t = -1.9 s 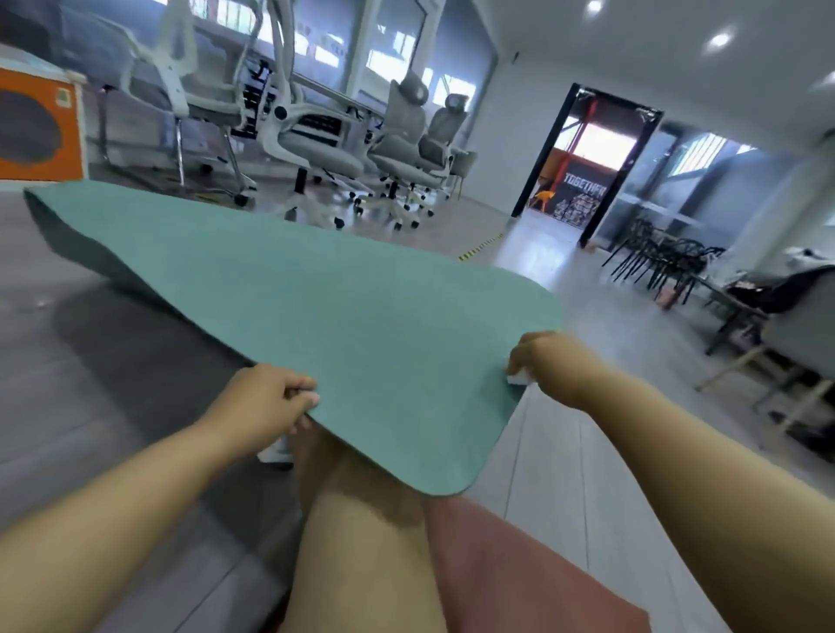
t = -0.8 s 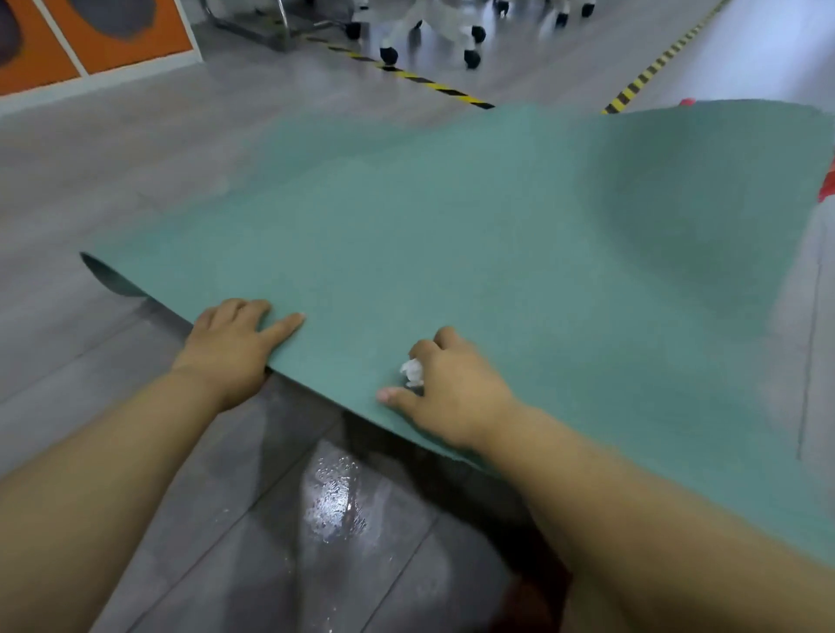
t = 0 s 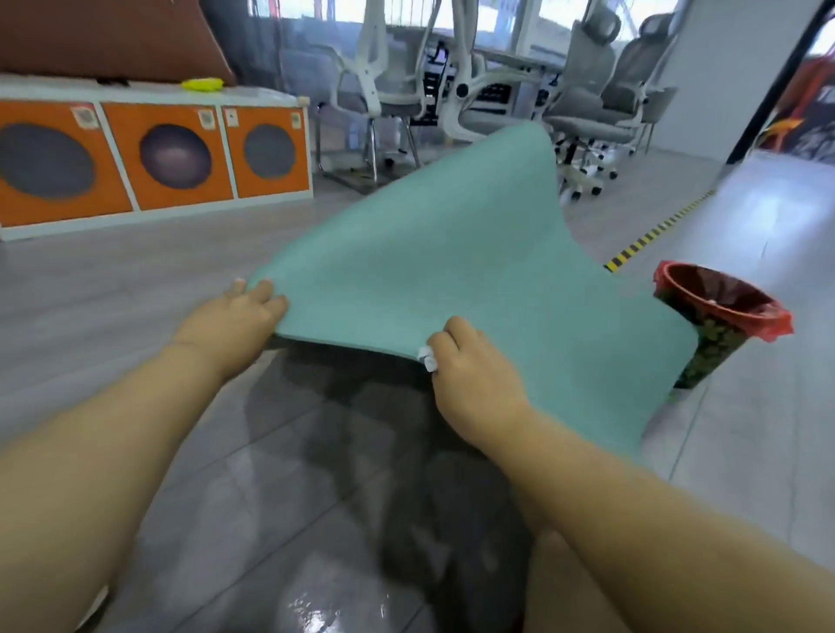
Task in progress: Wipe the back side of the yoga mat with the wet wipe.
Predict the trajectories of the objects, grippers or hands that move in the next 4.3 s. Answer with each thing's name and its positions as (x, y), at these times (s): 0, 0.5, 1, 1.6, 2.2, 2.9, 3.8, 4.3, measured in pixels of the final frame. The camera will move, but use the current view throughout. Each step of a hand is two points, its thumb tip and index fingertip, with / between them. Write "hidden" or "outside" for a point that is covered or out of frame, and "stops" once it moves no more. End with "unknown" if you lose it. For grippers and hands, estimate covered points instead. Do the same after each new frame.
green yoga mat: (483, 274) (391, 343) (469, 339) (358, 348) (219, 303) hidden hidden hidden
crumpled white wet wipe: (428, 358) (603, 359) (406, 418) (372, 414) (260, 329) outside outside hidden
left hand: (269, 323)/(284, 298) (119, 357)/(151, 334) (279, 418)/(295, 397) (135, 447)/(149, 407) (102, 394)/(112, 387) unknown
right hand: (437, 355)/(437, 367) (616, 346)/(598, 346) (421, 423)/(424, 397) (366, 427)/(377, 405) (263, 345)/(265, 327) outside outside unknown

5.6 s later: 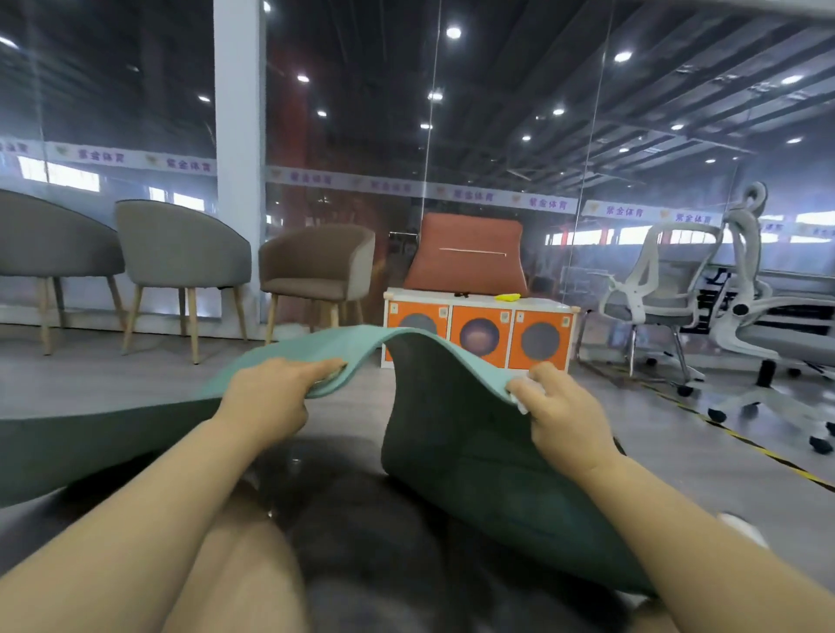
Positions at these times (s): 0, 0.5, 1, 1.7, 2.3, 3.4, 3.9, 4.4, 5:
green yoga mat: (417, 392) (357, 454) (407, 462) (474, 406) (475, 508) (500, 525) stops
crumpled white wet wipe: (518, 401) (462, 479) (604, 457) (614, 382) (643, 561) (578, 551) (566, 559) (599, 575) (597, 613)
left hand: (298, 382)/(345, 342) (357, 534)/(371, 480) (420, 539)/(445, 482) (485, 506)/(494, 455) (494, 616)/(486, 578) (506, 568)/(493, 560) (505, 582)/(491, 562) (507, 600)/(490, 563) (505, 624)/(490, 576)
right hand: (534, 403)/(520, 390) (433, 483)/(444, 483) (616, 466)/(609, 453) (614, 364)/(600, 365) (628, 559)/(641, 558) (584, 550)/(586, 548) (565, 561)/(560, 559) (596, 572)/(600, 576) (602, 619)/(604, 616)

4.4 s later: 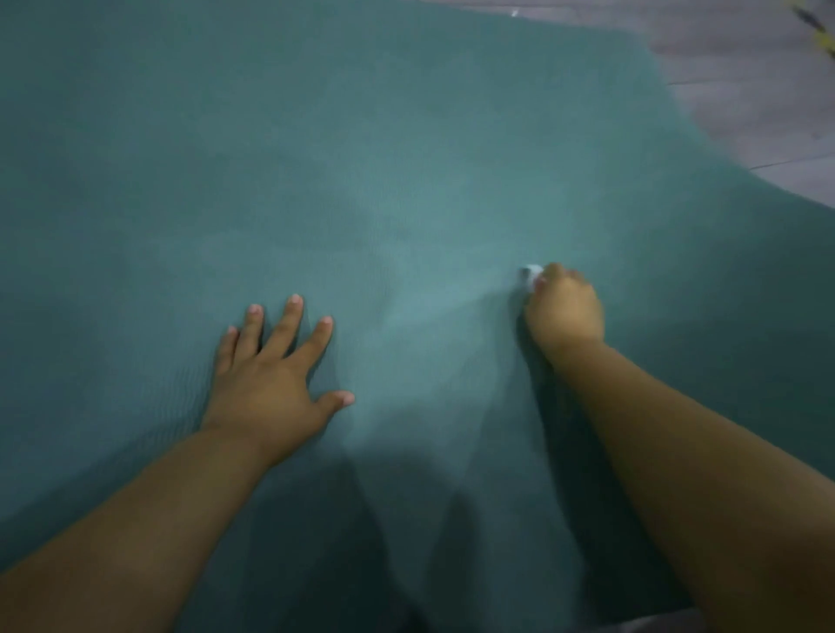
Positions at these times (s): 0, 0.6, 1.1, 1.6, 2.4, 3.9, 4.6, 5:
crumpled white wet wipe: (534, 275) (520, 347) (463, 433) (404, 537) (473, 560) (449, 368) (279, 376) (396, 243)
left hand: (361, 384)/(327, 305) (355, 430)/(326, 335) (346, 459)/(325, 364) (322, 572)/(320, 444) outside/(205, 595) (189, 504)/(186, 427) (209, 434)/(179, 348) (210, 436)/(186, 347)
right hand: (531, 275)/(532, 274) (529, 362)/(528, 344) (468, 458)/(462, 435) (419, 568)/(407, 521) (493, 581)/(493, 549) (459, 376)/(466, 364) (285, 392)/(282, 369) (399, 256)/(409, 243)

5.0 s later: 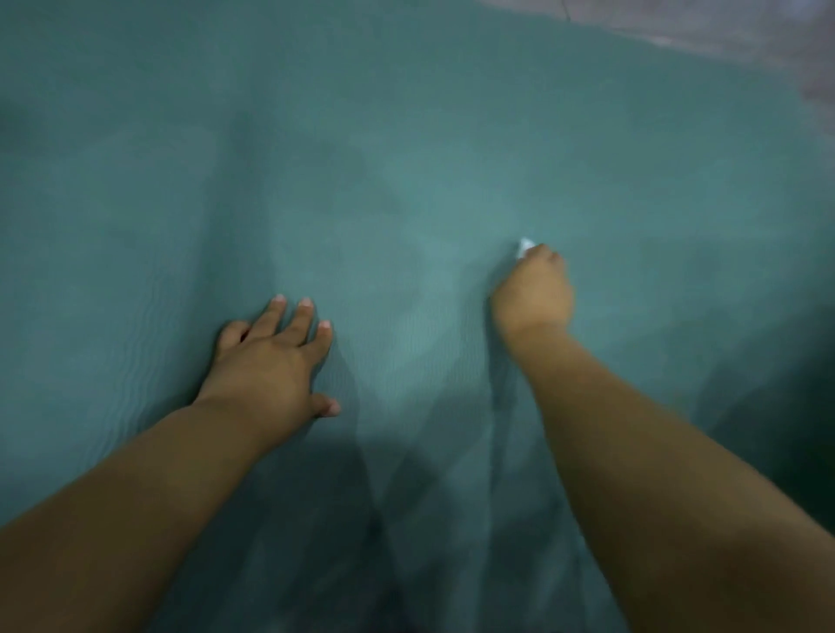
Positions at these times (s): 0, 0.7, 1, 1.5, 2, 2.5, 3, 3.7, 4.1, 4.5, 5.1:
green yoga mat: (339, 255) (339, 255) (339, 255) (339, 255) (339, 255) (339, 255) (339, 255) (339, 255) (324, 239) (324, 230) (261, 177)
crumpled white wet wipe: (526, 248) (327, 333) (437, 218) (399, 199) (366, 268) (332, 378) (342, 439) (346, 551) (432, 567) (558, 594) outside
left hand: (348, 393)/(335, 310) (290, 369)/(271, 255) (295, 369)/(275, 267) (268, 367)/(246, 264) (271, 364)/(235, 269) (235, 460)/(232, 355) (204, 521)/(210, 420) (166, 613)/(210, 510) (174, 599)/(176, 559) outside/(136, 584) (97, 615)/(266, 468)
right hand: (529, 262)/(536, 250) (357, 347)/(348, 335) (445, 237)/(445, 209) (409, 216)/(409, 194) (380, 286)/(370, 257) (346, 394)/(345, 361) (357, 463)/(355, 419) (377, 598)/(373, 546) outside/(417, 535) (534, 616)/(515, 558) unknown

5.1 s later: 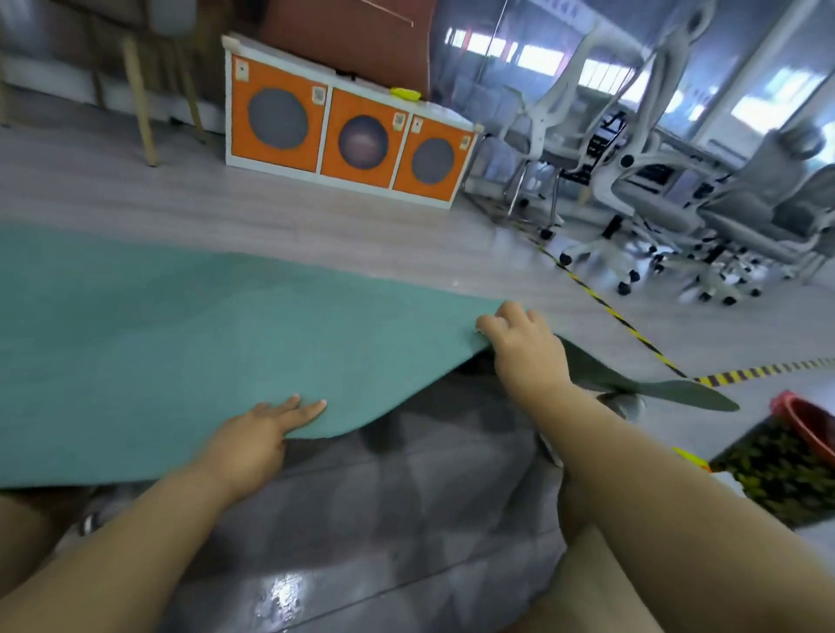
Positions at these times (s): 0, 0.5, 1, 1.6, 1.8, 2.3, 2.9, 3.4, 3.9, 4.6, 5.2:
green yoga mat: (267, 346) (361, 355) (361, 392) (331, 396) stops
crumpled white wet wipe: (512, 452) (594, 412) (491, 456) (426, 435) (412, 402) (337, 396) (315, 430) (318, 449) (334, 475) (334, 536) (366, 552)
left hand: (268, 437)/(319, 388) (422, 458)/(448, 445) (404, 526)/(420, 509) (335, 472)/(322, 432) (326, 461)/(300, 413) (323, 465)/(299, 414) (319, 470)/(299, 414) (319, 469)/(298, 414) (296, 532)/(288, 457) (291, 537)/(282, 469) (257, 601)/(261, 524)
right hand: (502, 336)/(493, 338) (607, 420)/(585, 406) (501, 457)/(494, 461) (429, 435)/(426, 438) (413, 400)/(416, 403) (343, 403)/(335, 395) (326, 433)/(315, 430) (333, 452)/(324, 447) (345, 477)/(339, 472) (350, 543)/(347, 538) (372, 554)/(375, 548)

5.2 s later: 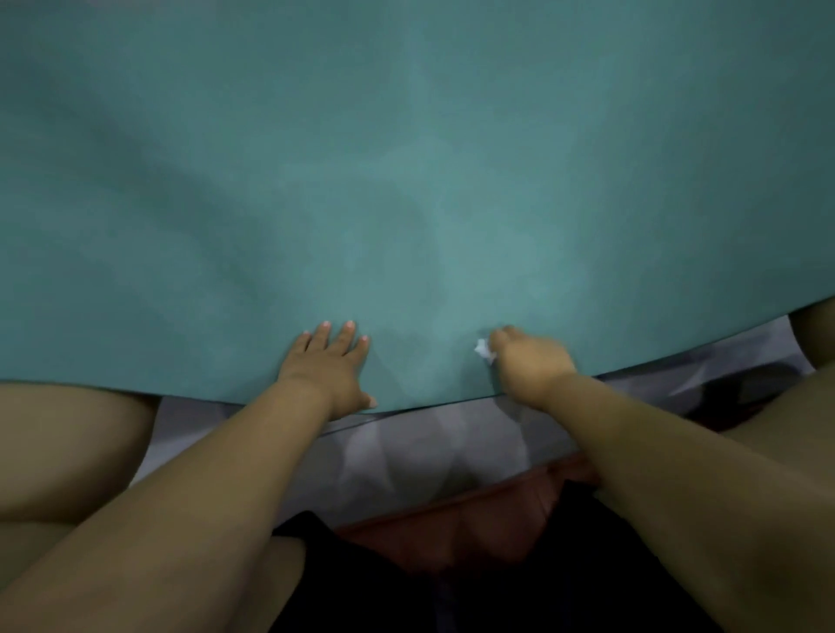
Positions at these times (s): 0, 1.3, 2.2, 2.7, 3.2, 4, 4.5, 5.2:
green yoga mat: (411, 170) (407, 160) (477, 147) (395, 169) stops
crumpled white wet wipe: (484, 350) (572, 284) (834, 249) (633, 229) (530, 170) (519, 137) (446, 170) (490, 131)
left hand: (377, 396)/(367, 327) (308, 363)/(357, 319) (498, 343)/(539, 314) (454, 321)/(452, 281) (411, 240)/(394, 193) (417, 242)/(395, 191) (416, 243)/(386, 189) (414, 242)/(387, 191)
right hand: (491, 353)/(495, 345) (584, 285)/(576, 277) (834, 232)/(831, 256) (623, 247)/(636, 230) (533, 190)/(530, 156) (532, 135)/(529, 130) (448, 172)/(442, 168) (494, 135)/(493, 127)

